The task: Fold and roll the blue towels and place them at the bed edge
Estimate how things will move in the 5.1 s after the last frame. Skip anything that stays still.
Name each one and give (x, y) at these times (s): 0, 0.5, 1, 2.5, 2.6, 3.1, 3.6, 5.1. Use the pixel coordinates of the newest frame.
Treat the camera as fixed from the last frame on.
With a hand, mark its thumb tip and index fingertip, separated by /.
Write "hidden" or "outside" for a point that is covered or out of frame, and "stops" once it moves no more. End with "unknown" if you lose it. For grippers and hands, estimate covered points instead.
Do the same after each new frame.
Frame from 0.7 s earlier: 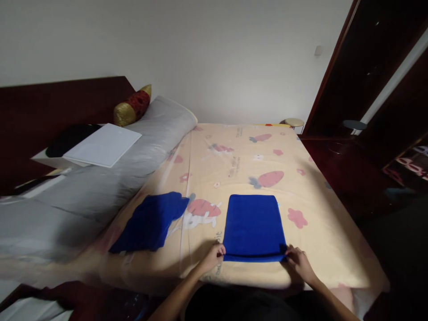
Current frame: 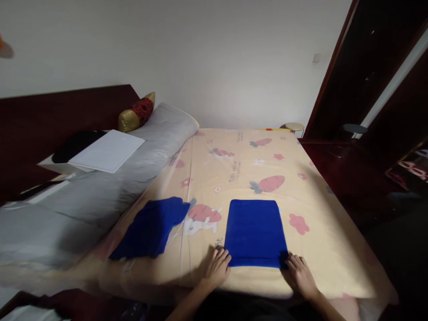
left hand: (229, 263)/(232, 262) (239, 265)/(246, 255) (237, 266)/(239, 260) (247, 254)/(250, 249) (242, 253)/(245, 250) (240, 255)/(247, 249) (250, 260)/(256, 246) (224, 255)/(231, 251)
right hand: (289, 267)/(284, 264) (274, 267)/(265, 260) (283, 283)/(275, 266) (268, 255)/(264, 252) (275, 255)/(271, 251) (266, 259)/(260, 250) (256, 262)/(253, 247) (285, 253)/(282, 247)

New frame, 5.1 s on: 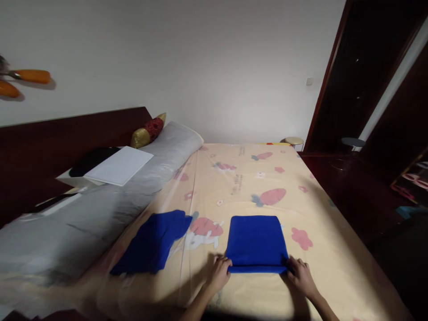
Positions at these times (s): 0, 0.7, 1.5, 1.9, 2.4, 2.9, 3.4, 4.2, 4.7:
blue towel: (257, 244) (257, 243) (257, 240) (257, 242) (256, 241) (255, 234) (256, 234) (256, 236) (254, 245)
left hand: (226, 271)/(233, 267) (219, 269)/(230, 254) (250, 264)/(257, 250) (228, 264)/(233, 250) (232, 268)/(239, 256) (247, 252)/(253, 245) (251, 256)/(256, 243) (229, 261)/(238, 248) unknown
right hand: (290, 270)/(286, 263) (284, 270)/(281, 257) (260, 265)/(256, 252) (285, 265)/(282, 251) (285, 265)/(278, 260) (261, 254)/(257, 244) (261, 255)/(257, 244) (276, 257)/(275, 247) (280, 258)/(275, 252)

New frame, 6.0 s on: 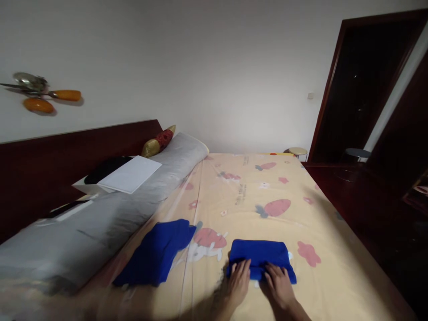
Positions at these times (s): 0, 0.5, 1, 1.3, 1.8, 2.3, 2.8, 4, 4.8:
left hand: (247, 273)/(252, 260) (245, 272)/(250, 259) (232, 270)/(234, 256) (257, 266)/(258, 253) (222, 283)/(231, 269) (235, 270)/(240, 258) (245, 270)/(249, 258) (232, 272)/(240, 257) (246, 263)/(253, 245)
right hand: (266, 275)/(264, 266) (276, 273)/(274, 263) (290, 273)/(289, 260) (263, 267)/(262, 256) (293, 285)/(287, 268) (284, 272)/(279, 264) (278, 274)/(270, 261) (283, 271)/(280, 260) (267, 259)/(260, 245)

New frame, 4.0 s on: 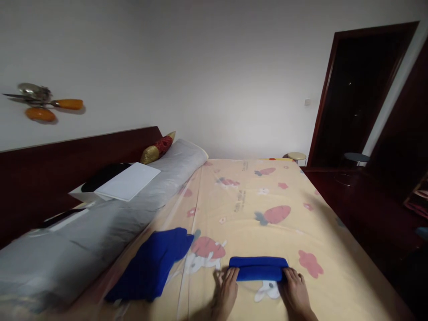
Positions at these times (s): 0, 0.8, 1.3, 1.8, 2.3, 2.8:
blue towel: (259, 268) (258, 264) (257, 262) (255, 261) (265, 268) (277, 298)
left hand: (231, 285)/(239, 268) (245, 275)/(253, 255) (242, 272)/(250, 255) (230, 269)/(238, 255) (260, 296)/(258, 273) outside/(272, 296)
right hand: (285, 283)/(281, 271) (267, 270)/(260, 255) (269, 271)/(263, 255) (282, 270)/(272, 254) (275, 258)/(268, 249) (286, 286)/(279, 273)

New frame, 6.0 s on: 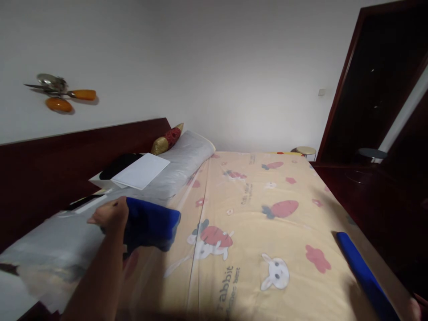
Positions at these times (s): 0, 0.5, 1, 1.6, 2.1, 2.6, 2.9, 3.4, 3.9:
blue towel: (148, 226) (155, 225) (164, 224) (304, 275) (283, 292) (280, 283) (282, 290) (265, 289) (263, 260)

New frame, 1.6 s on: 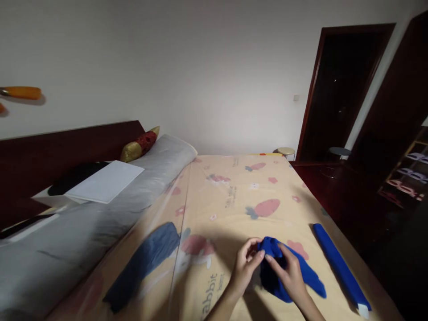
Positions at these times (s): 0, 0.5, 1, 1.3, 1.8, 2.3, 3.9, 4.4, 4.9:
blue towel: (281, 270) (261, 291) (260, 283) (261, 289) (248, 292) (247, 263) (252, 266) stops
left hand: (264, 250)/(263, 244) (261, 258)/(266, 263) (242, 253)/(242, 258) (220, 287)/(233, 275) (194, 265)/(196, 266) unknown
right hand: (266, 258)/(268, 249) (260, 265)/(266, 261) (280, 264)/(282, 269) (296, 291)/(288, 284) (317, 273)/(305, 268) (313, 227)/(310, 225) (330, 297)/(328, 300) (294, 274)/(287, 268) (281, 277)/(283, 261)

